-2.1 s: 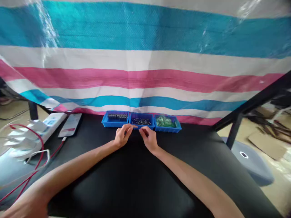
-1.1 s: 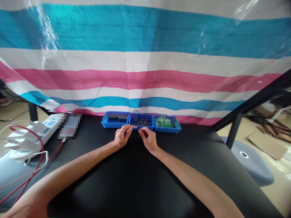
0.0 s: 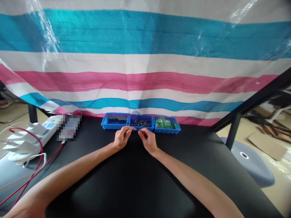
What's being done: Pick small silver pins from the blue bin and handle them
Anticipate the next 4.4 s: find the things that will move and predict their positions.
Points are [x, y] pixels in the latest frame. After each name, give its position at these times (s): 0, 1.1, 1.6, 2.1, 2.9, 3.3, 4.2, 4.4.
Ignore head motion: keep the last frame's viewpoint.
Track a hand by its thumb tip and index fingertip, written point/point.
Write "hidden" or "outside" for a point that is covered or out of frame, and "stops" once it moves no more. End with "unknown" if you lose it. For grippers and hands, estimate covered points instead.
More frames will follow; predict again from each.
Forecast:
small silver pin: [137, 130] [137, 129] [134, 129] [132, 130] [131, 127] [131, 126] [137, 130] [137, 130]

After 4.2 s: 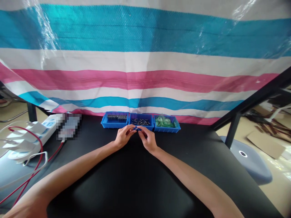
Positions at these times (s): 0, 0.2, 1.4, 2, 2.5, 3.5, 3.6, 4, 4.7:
right hand: [140, 132]/[137, 127] [139, 131]/[136, 129] [139, 131]/[136, 131] [140, 131]/[136, 130] [140, 131]/[137, 131] [140, 131]/[138, 132] stops

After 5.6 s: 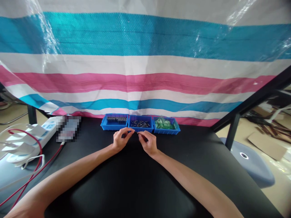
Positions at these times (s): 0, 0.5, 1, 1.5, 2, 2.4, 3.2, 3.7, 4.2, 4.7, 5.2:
small silver pin: [136, 132] [139, 132] [139, 132] [138, 132] [138, 131] [137, 131] [137, 132] [144, 132] [137, 129] [137, 132] [138, 129]
left hand: [132, 132]/[132, 129] [129, 131]/[127, 128] [131, 130]/[129, 127] [130, 130]/[130, 128] [134, 131]/[135, 128] [135, 132]/[136, 131] [132, 126]/[133, 124] [132, 131]/[134, 129] [133, 130]/[136, 127] [135, 133]/[137, 131] [134, 132]/[136, 130]
right hand: [140, 135]/[137, 134] [141, 134]/[138, 133] [141, 133]/[138, 133] [141, 133]/[138, 133] [141, 133]/[138, 133] [140, 133]/[136, 132] [139, 134]/[136, 133] [146, 131]/[144, 134] [140, 132]/[139, 131] [139, 133]/[138, 133] [142, 133]/[139, 129]

